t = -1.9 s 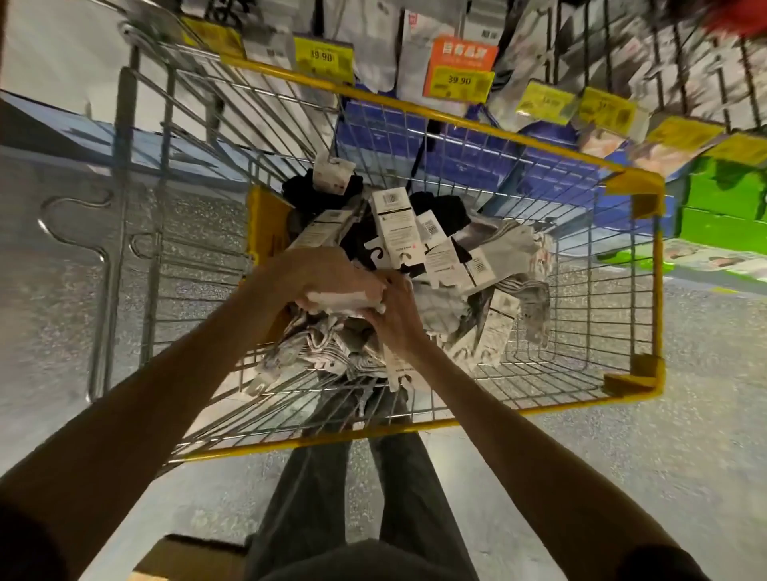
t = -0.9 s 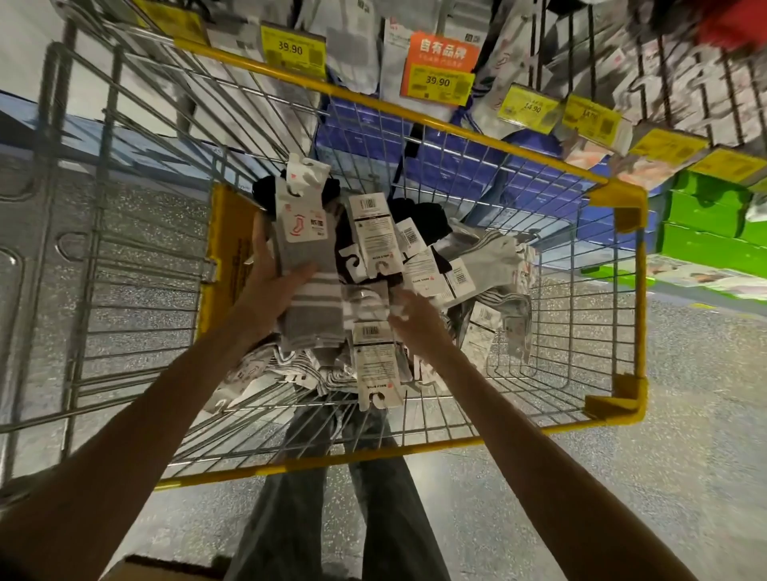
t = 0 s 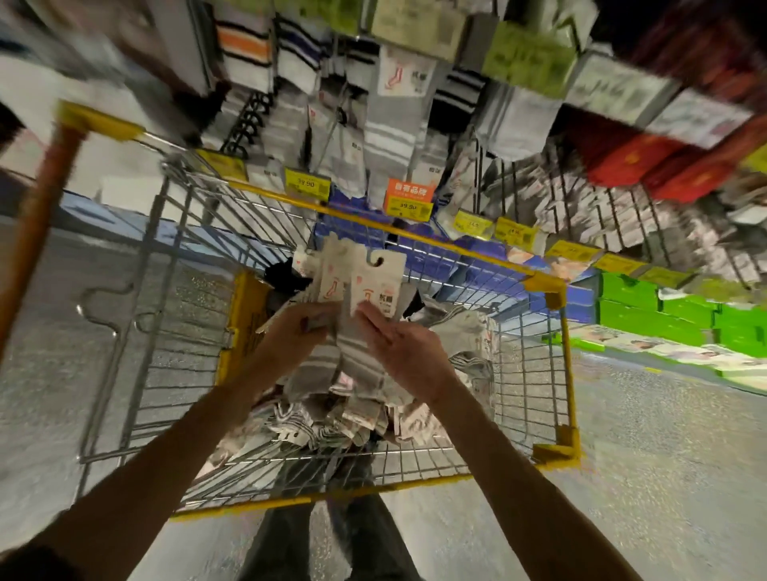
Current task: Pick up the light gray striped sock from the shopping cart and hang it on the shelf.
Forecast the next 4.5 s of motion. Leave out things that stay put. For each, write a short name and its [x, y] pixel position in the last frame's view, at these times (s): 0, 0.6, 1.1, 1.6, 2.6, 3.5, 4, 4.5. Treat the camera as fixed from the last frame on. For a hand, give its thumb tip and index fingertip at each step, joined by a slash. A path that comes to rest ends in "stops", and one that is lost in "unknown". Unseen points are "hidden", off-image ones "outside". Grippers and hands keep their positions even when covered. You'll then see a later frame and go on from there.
light gray striped sock: [319, 335] [324, 304] [310, 270] [305, 195] [329, 165] hidden hidden [320, 197]
light gray striped sock: [367, 329] [374, 296] [375, 242] [384, 182] [391, 143] [359, 185] [374, 189] [382, 161]
left hand: [326, 334]/[348, 307] [371, 268]/[364, 291] [374, 222]/[378, 216] [393, 138]/[380, 157] [363, 111]/[357, 119] [367, 197]/[357, 109] [393, 185]/[374, 128] [369, 146]/[364, 145]
right hand: [391, 313]/[375, 304] [404, 246]/[382, 270] [404, 218]/[401, 228] [404, 151]/[407, 148] [416, 111]/[417, 93] [367, 182]/[387, 191] [393, 180]/[400, 165] [406, 145]/[410, 129]

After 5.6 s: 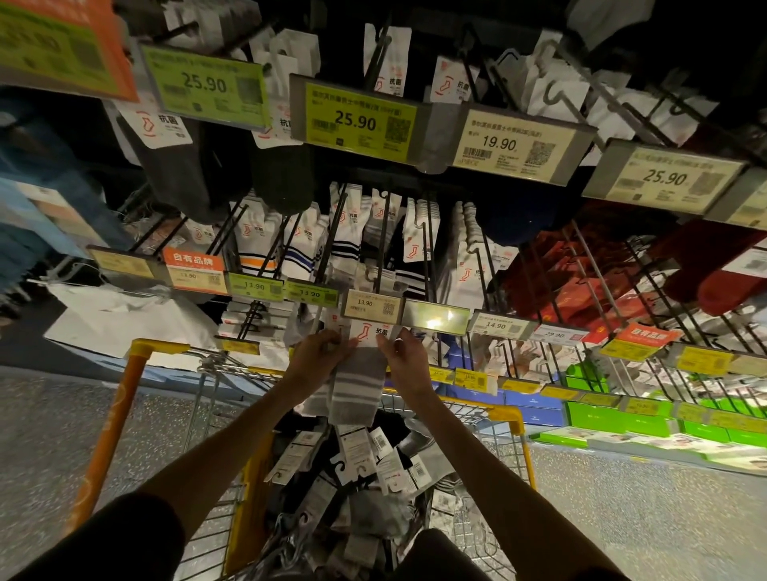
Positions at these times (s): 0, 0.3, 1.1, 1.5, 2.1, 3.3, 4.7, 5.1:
light gray striped sock: [318, 395] [318, 397] [321, 391] [314, 384] [324, 369] [360, 375] [377, 266] [375, 264]
light gray striped sock: [361, 371] [359, 376] [362, 370] [356, 363] [376, 284] [376, 279] hidden hidden
left hand: [353, 340]/[350, 347] [345, 353]/[342, 355] [350, 348]/[346, 358] [349, 329]/[342, 343] [331, 347]/[334, 348] [358, 342]/[358, 333] [377, 314]/[358, 301] unknown
right hand: [380, 339]/[381, 333] [373, 344]/[373, 345] [376, 333]/[378, 338] [381, 324]/[380, 318] [387, 323]/[384, 336] [373, 337]/[373, 331] [386, 340]/[385, 343] unknown

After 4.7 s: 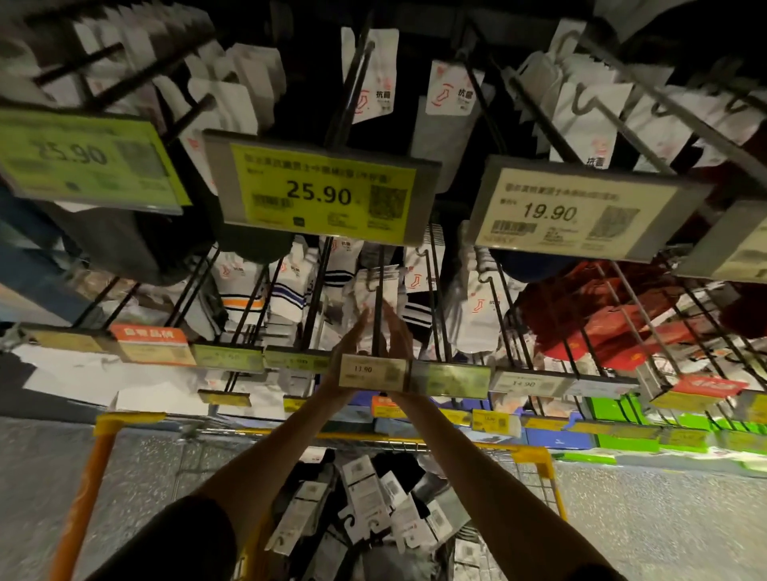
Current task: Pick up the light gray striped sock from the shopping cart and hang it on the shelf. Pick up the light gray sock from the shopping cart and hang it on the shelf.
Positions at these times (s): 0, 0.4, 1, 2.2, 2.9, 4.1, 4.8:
light gray ankle sock: outside outside outside [406, 578] outside [376, 578] [353, 571]

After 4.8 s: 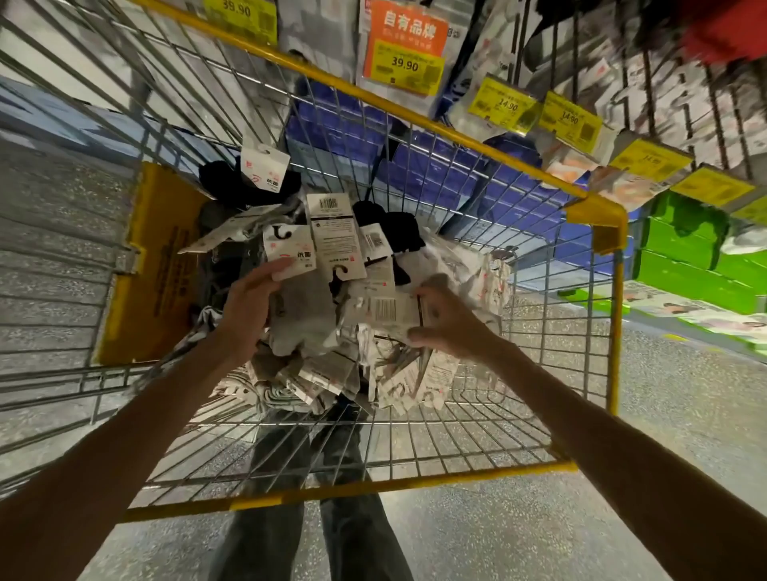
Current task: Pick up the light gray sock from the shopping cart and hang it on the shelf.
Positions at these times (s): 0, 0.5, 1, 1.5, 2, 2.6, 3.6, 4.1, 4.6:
light gray ankle sock: [298, 297] [323, 264] [298, 286] [148, 34] hidden hidden hidden hidden hidden
light gray ankle sock: [389, 311] [365, 301] [329, 304] [291, 142] hidden hidden hidden hidden hidden
light gray ankle sock: hidden [411, 303] [397, 305] [445, 184] hidden hidden hidden hidden hidden
left hand: [277, 282]/[297, 264] [322, 280]/[339, 284] [331, 280]/[335, 280] [285, 70]/[286, 85] unknown
right hand: [407, 338]/[411, 299] [408, 270]/[380, 282] [398, 282]/[384, 283] [489, 131]/[430, 140] unknown

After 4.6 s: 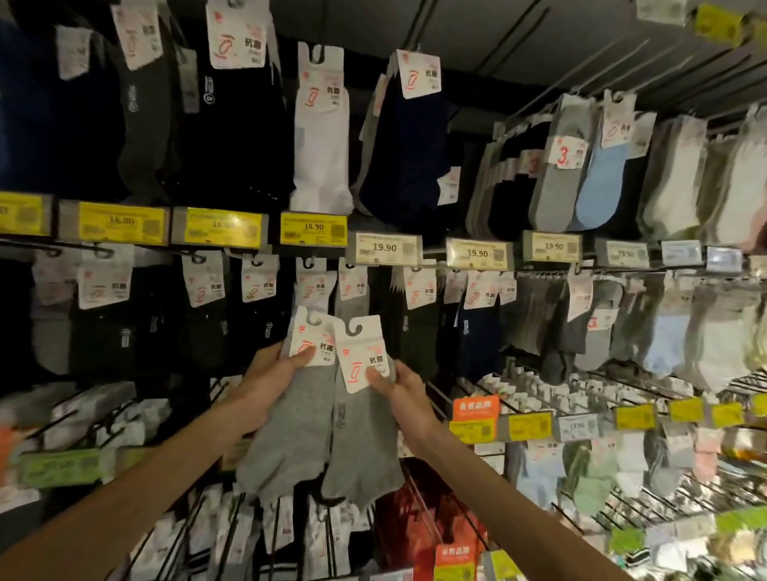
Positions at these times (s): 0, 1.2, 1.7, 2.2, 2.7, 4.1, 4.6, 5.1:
light gray ankle sock: [273, 419] hidden hidden hidden hidden [289, 381] [315, 417] [325, 366]
light gray ankle sock: [301, 407] [316, 369] [309, 370] [306, 365] [312, 360] [326, 372] [363, 383] [388, 354]
light gray ankle sock: [363, 417] [380, 356] [375, 357] [373, 350] [382, 351] [375, 326] hidden hidden
left hand: [319, 344]/[316, 340] [342, 305]/[332, 301] [333, 306]/[325, 301] [338, 303]/[333, 296] [344, 300]/[337, 293] [348, 321]/[341, 307] [383, 331]/[383, 310] [360, 309]/[360, 329]
right hand: [367, 368]/[366, 362] [388, 296]/[386, 292] [385, 291]/[393, 283] [384, 280]/[386, 260] [390, 274]/[389, 254] [371, 320]/[355, 320] [381, 321]/[375, 315] [390, 280]/[394, 269]

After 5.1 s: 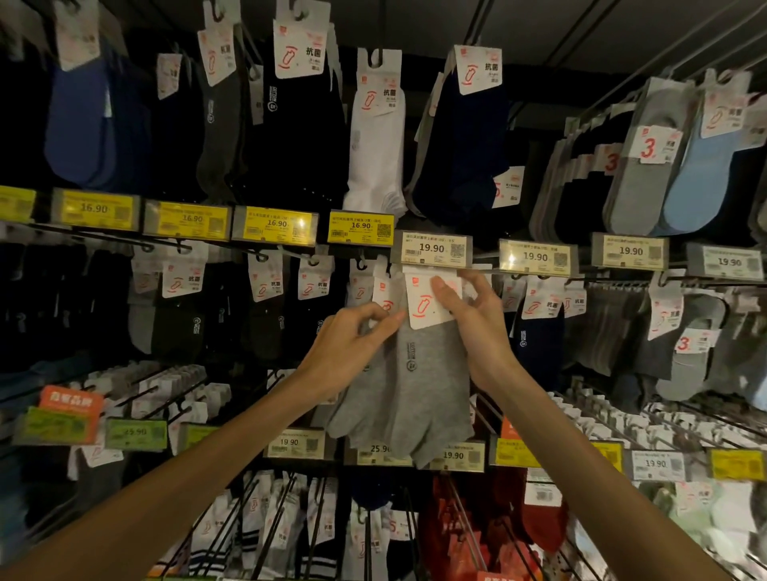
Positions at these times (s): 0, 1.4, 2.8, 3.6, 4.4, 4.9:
light gray ankle sock: [363, 365] [362, 370] [364, 362] [430, 365] [433, 353] [412, 335]
light gray ankle sock: [430, 359] [432, 357] [416, 336] hidden hidden hidden
left hand: [402, 310]/[402, 331] [390, 291]/[395, 311] [371, 326]/[370, 322] [416, 326]/[402, 278] [413, 307]/[401, 280] [402, 333]/[400, 305]
right hand: [435, 281]/[441, 271] [429, 271]/[435, 249] [413, 304]/[423, 308] [449, 287]/[450, 270] [437, 277]/[440, 265] [421, 285]/[441, 259]

